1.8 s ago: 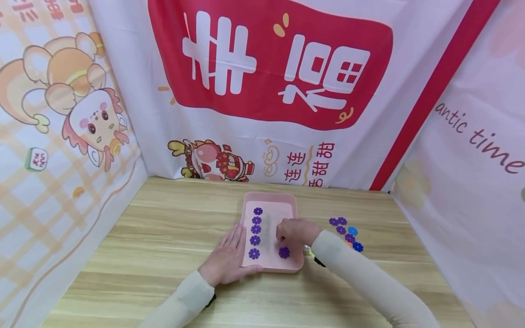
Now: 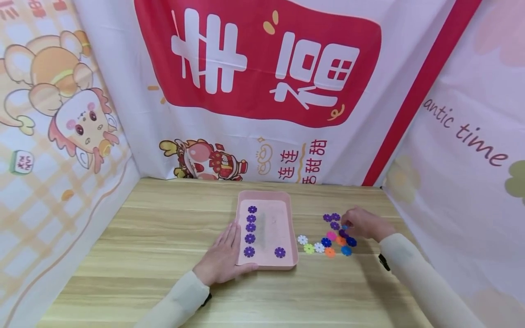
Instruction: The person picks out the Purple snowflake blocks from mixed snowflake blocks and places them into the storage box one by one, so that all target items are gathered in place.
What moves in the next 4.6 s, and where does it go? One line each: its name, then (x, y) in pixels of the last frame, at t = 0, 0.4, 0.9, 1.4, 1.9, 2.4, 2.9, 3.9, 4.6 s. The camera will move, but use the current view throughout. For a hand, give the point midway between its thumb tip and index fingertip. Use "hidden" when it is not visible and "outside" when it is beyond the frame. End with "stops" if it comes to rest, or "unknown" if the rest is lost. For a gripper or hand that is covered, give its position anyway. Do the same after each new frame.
purple snowflake block: (343, 233) (343, 233) (343, 232) (340, 232) (340, 229) (316, 218) (286, 225) (278, 238) (278, 239)
right hand: (339, 231) (340, 236) (338, 236) (337, 234) (335, 227) (310, 216) (281, 221) (270, 234) (293, 219)

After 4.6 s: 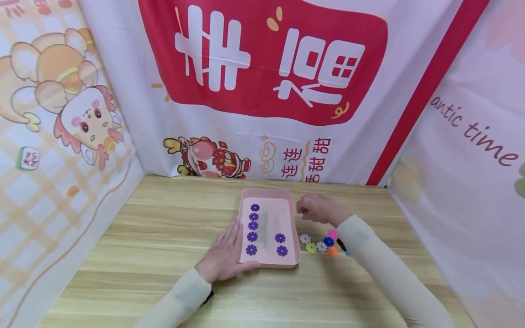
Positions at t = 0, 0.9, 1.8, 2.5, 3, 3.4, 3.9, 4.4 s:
purple snowflake block: hidden (337, 224) (336, 226) (326, 215) (294, 214) (280, 220) (280, 226) (279, 228)
right hand: (296, 218) (332, 224) (333, 224) (323, 212) (291, 210) (276, 215) stops

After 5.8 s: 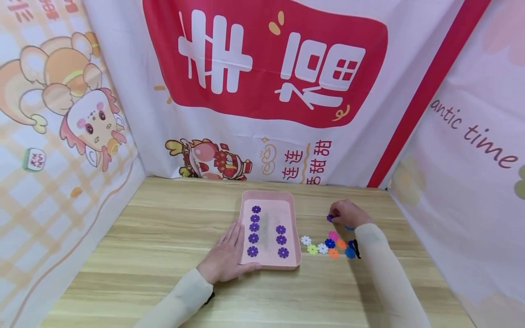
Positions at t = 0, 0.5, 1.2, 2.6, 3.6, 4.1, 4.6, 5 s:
purple snowflake block: (331, 218) (329, 218) (329, 221) (322, 223) (284, 213) (280, 218) stops
right hand: (326, 219) (323, 221) (324, 222) (320, 222) (281, 210) (275, 214) (276, 212) (293, 205)

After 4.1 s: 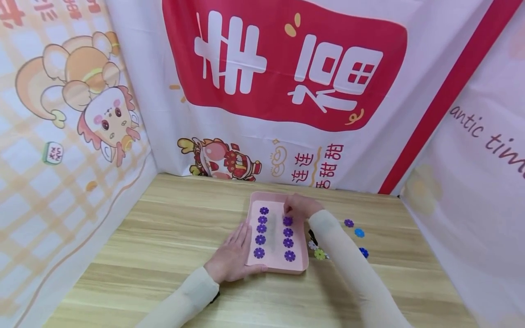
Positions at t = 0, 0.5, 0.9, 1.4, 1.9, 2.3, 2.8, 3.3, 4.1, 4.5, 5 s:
purple snowflake block: (349, 223) (349, 223) (349, 223) (349, 223) (349, 223) (349, 222) (347, 222) (346, 224) (329, 205) (305, 200) (288, 207)
right hand: (282, 217) (284, 214) (301, 209) (333, 216) (340, 221) (342, 225) (341, 225) (340, 224) (326, 204) (303, 199) (287, 205)

